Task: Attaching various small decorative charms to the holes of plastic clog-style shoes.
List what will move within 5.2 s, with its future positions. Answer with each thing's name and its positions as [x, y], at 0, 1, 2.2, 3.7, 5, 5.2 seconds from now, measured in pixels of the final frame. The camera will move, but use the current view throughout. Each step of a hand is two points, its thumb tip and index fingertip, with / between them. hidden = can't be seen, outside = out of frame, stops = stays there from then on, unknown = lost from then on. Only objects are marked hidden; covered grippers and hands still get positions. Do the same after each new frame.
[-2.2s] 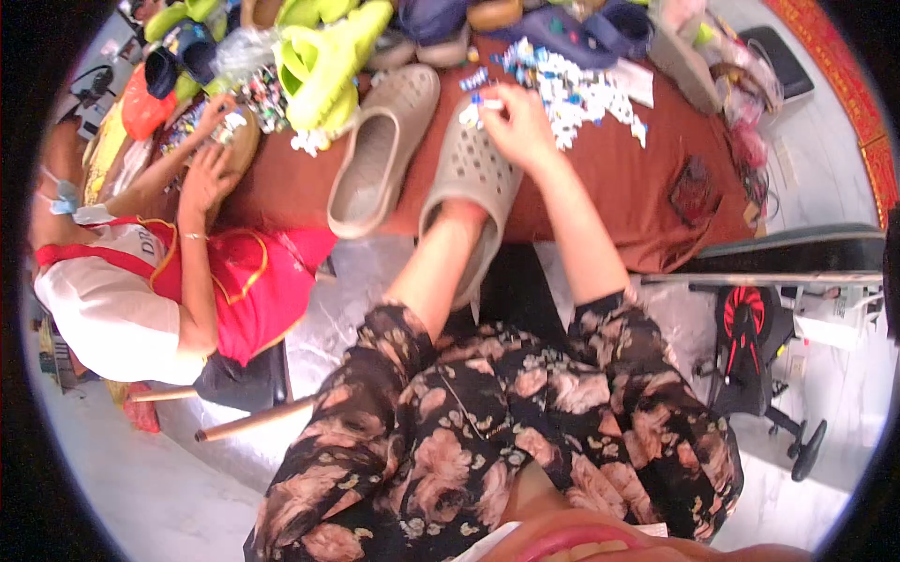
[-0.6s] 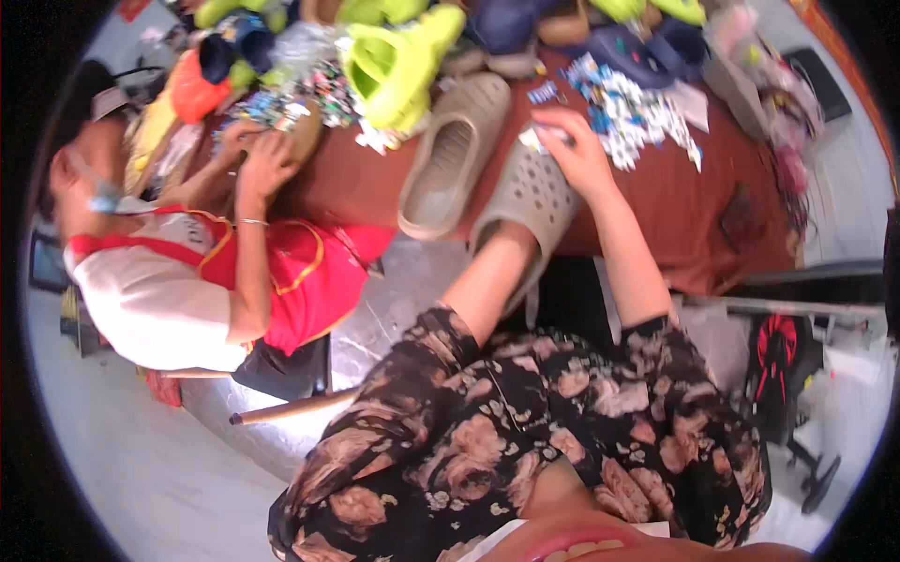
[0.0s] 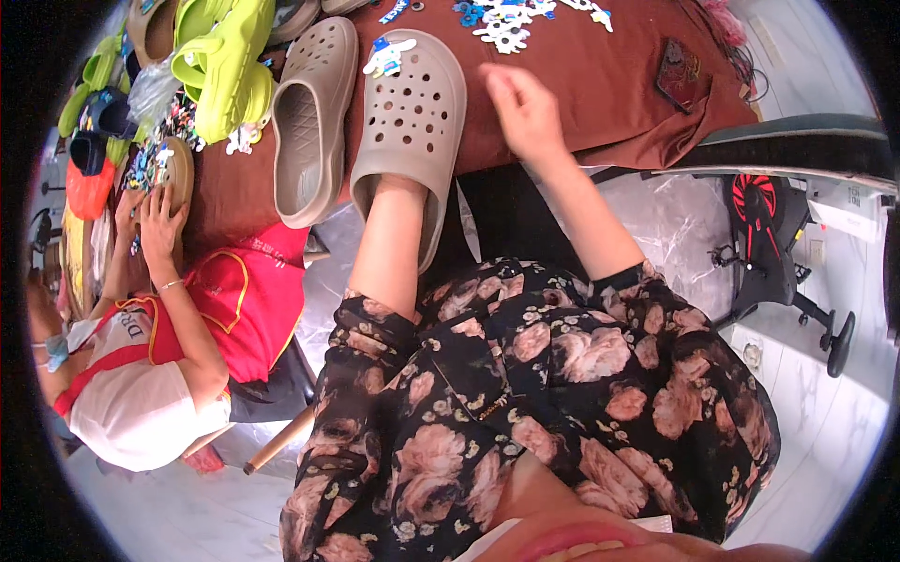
taupe clog shoe: hidden [404, 139] [415, 130] [407, 132] [408, 112] [407, 119]
white bunny charm with blue hat: hidden [382, 62] [401, 54] [382, 56] [394, 37] [391, 44]
blue flower charm: hidden hidden [429, 79] [420, 74] [430, 57] [428, 65]
right hand: [491, 84]/[488, 71] [467, 25]/[473, 12] [437, 73]/[444, 57] [487, 88]/[475, 74] outside [459, 2]/outside

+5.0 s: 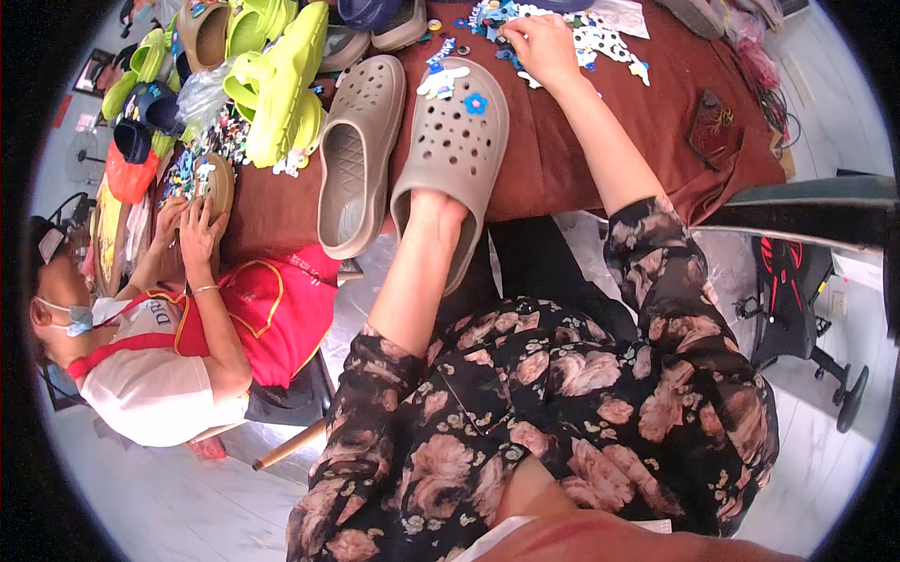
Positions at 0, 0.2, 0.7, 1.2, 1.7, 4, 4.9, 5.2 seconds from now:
left hand: [429, 115]/[453, 94] [425, 138]/[447, 117] [427, 125]/[452, 102] [433, 132]/[453, 116] [428, 136]/[447, 117] unknown
right hand: [502, 33]/[508, 27] [506, 43]/[504, 41] [523, 57]/[521, 54] [492, 155]/[496, 147] [491, 145]/[493, 135] [539, 74]/[548, 58] [587, 53]/[590, 48] [502, 126]/[500, 118]

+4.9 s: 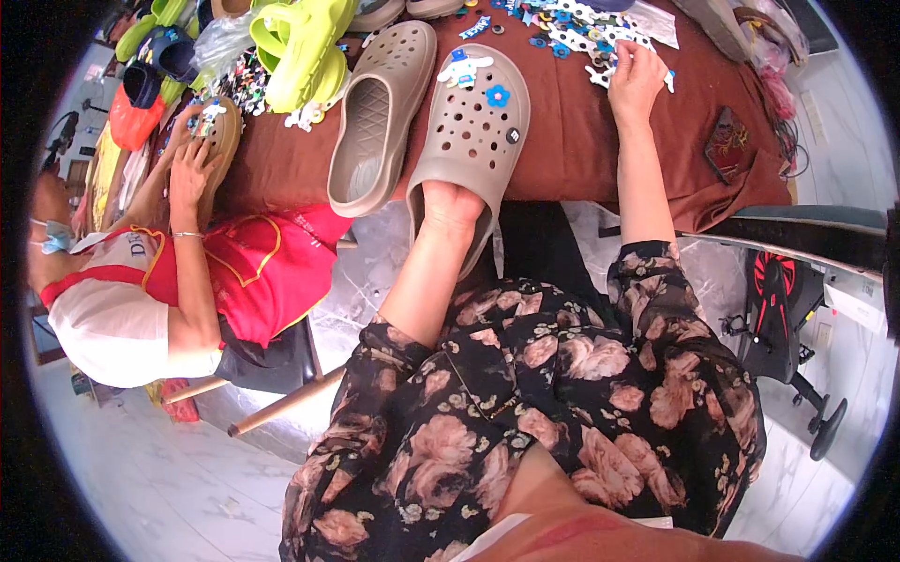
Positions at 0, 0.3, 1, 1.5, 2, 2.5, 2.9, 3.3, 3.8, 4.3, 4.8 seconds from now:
white heart charm: hidden [512, 105] [475, 100] [475, 100] [462, 100] [486, 101] [477, 96] [470, 100] [472, 104] stops
right hand: [612, 52]/[616, 47] [526, 106]/[524, 98] [481, 101]/[494, 93] [481, 97]/[491, 87] [481, 122]/[480, 100] [561, 121]/[559, 116] [587, 82]/[589, 78] [533, 66]/[537, 56] [608, 76]/[611, 69] [603, 69]/[606, 67] [599, 70]/[605, 59]

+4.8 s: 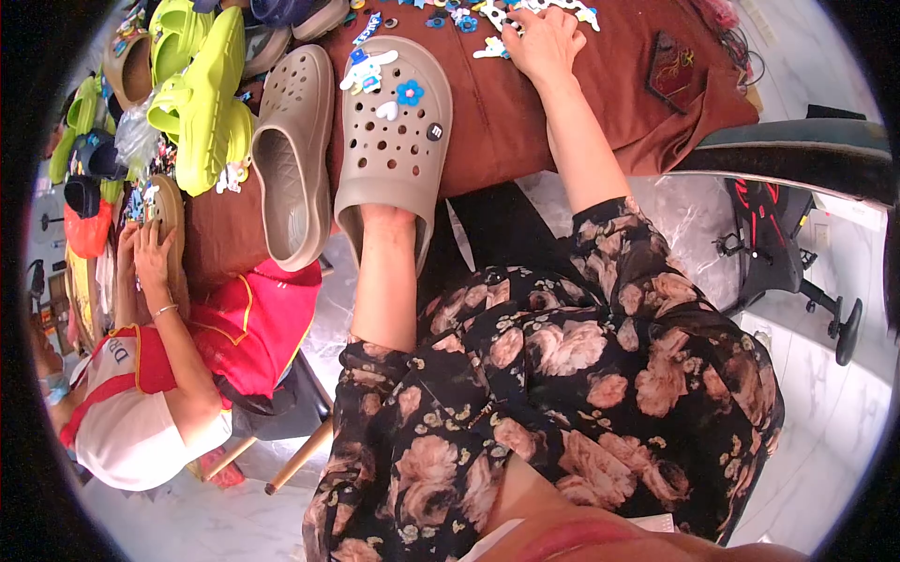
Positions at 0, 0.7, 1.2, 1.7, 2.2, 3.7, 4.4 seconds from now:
small black round charm: [435, 131] [425, 125] [427, 128] [430, 132] [431, 132] [436, 131] [427, 112]
round pearl charm: hidden [448, 54] [350, 105] [337, 124] [352, 128] [375, 118] [365, 111]
left hand: [359, 132]/[379, 100] [342, 132]/[361, 93] [349, 143]/[367, 102] [347, 134]/[368, 97] [350, 143]/[369, 107] [363, 161]/[373, 137] [362, 137]/[378, 114]
right hand: [510, 30]/[514, 17] [452, 63]/[451, 47] [375, 116]/[360, 106] [350, 110]/[334, 101] [375, 124]/[359, 124] [476, 15]/[471, 12] [487, 93]/[494, 93]

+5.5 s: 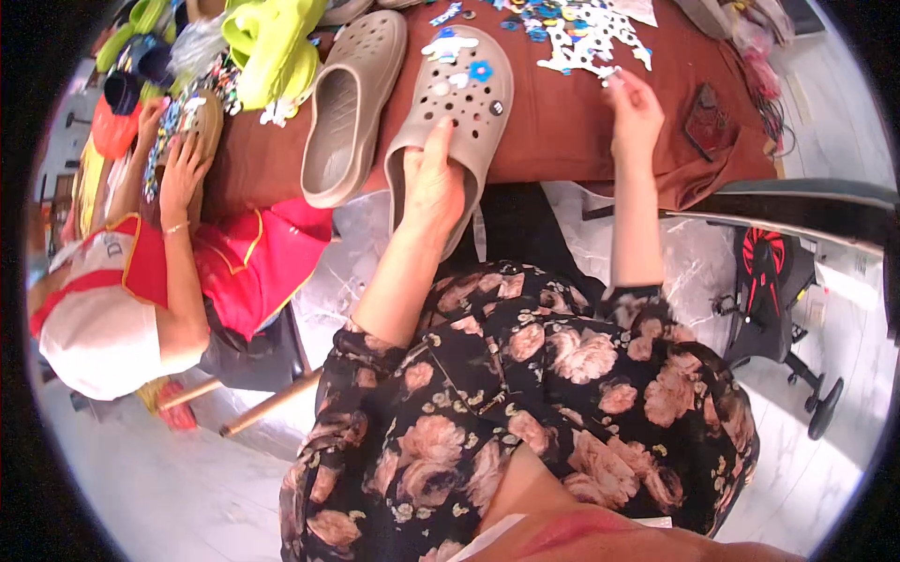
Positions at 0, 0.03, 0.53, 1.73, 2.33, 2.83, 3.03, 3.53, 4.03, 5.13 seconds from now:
white bunny charm with blue hat: [449, 45] [447, 46] [447, 42] [448, 46] [460, 45] [454, 46] [460, 46] stops
green and white lettered charm: [613, 80] [591, 80] [480, 130] [470, 136] [469, 137] [460, 145] [478, 150] [469, 140] [467, 141] [476, 153]
left hand: [449, 120]/[443, 100] [449, 120]/[444, 101] [449, 114]/[450, 96] [459, 132]/[454, 114] [483, 141]/[467, 122] [472, 146]/[454, 124] [470, 139]/[455, 118] [464, 121]/[456, 104] [464, 124]/[451, 107] [469, 136]/[457, 114]
right hand: [608, 81]/[609, 74] [592, 90]/[594, 82] [494, 139]/[491, 127] [482, 148]/[483, 137] [489, 143]/[494, 136] [474, 152]/[491, 149] [529, 121]/[523, 132] [566, 112]/[561, 123] [612, 35]/[631, 28] [573, 88]/[580, 71]

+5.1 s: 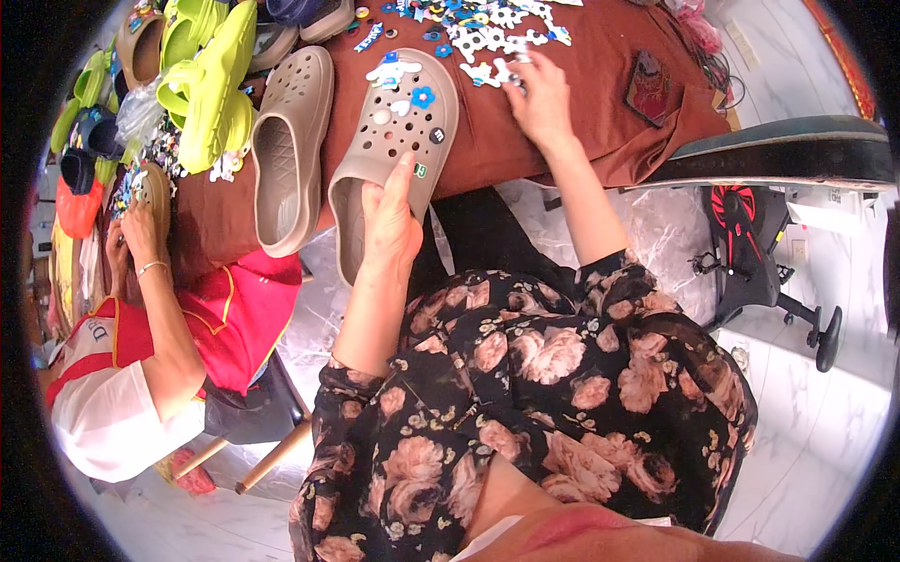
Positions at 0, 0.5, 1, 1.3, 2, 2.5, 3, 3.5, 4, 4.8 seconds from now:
small black round charm: [437, 135] [438, 125] [435, 128] [435, 128] hidden hidden hidden [442, 132] [444, 134] [453, 145]
round pearl charm: [381, 117] [379, 113] [376, 116] [375, 116] [380, 118] [382, 118] [381, 119] [383, 124] [386, 128] [393, 134]
green and white lettered charm: [419, 170] [427, 163] [425, 166] [426, 167] [422, 166] [424, 165] [422, 167] [425, 172] [429, 174] [434, 184]
left hand: [409, 156]/[395, 135] [421, 152]/[398, 127] [418, 156]/[397, 131] [417, 157]/[399, 133] [404, 154]/[397, 124] [397, 151]/[399, 125] [396, 149]/[399, 124] [400, 152]/[396, 128] [411, 160]/[396, 133] [422, 173]/[406, 141]
right hand: [510, 85]/[514, 67] [543, 68]/[545, 62] [518, 38]/[523, 34] [538, 34]/[545, 29] [418, 124]/[421, 116] [418, 127]/[422, 115] [431, 118]/[443, 104] [418, 133]/[452, 98] [417, 134]/[460, 84] [424, 146]/[468, 93]

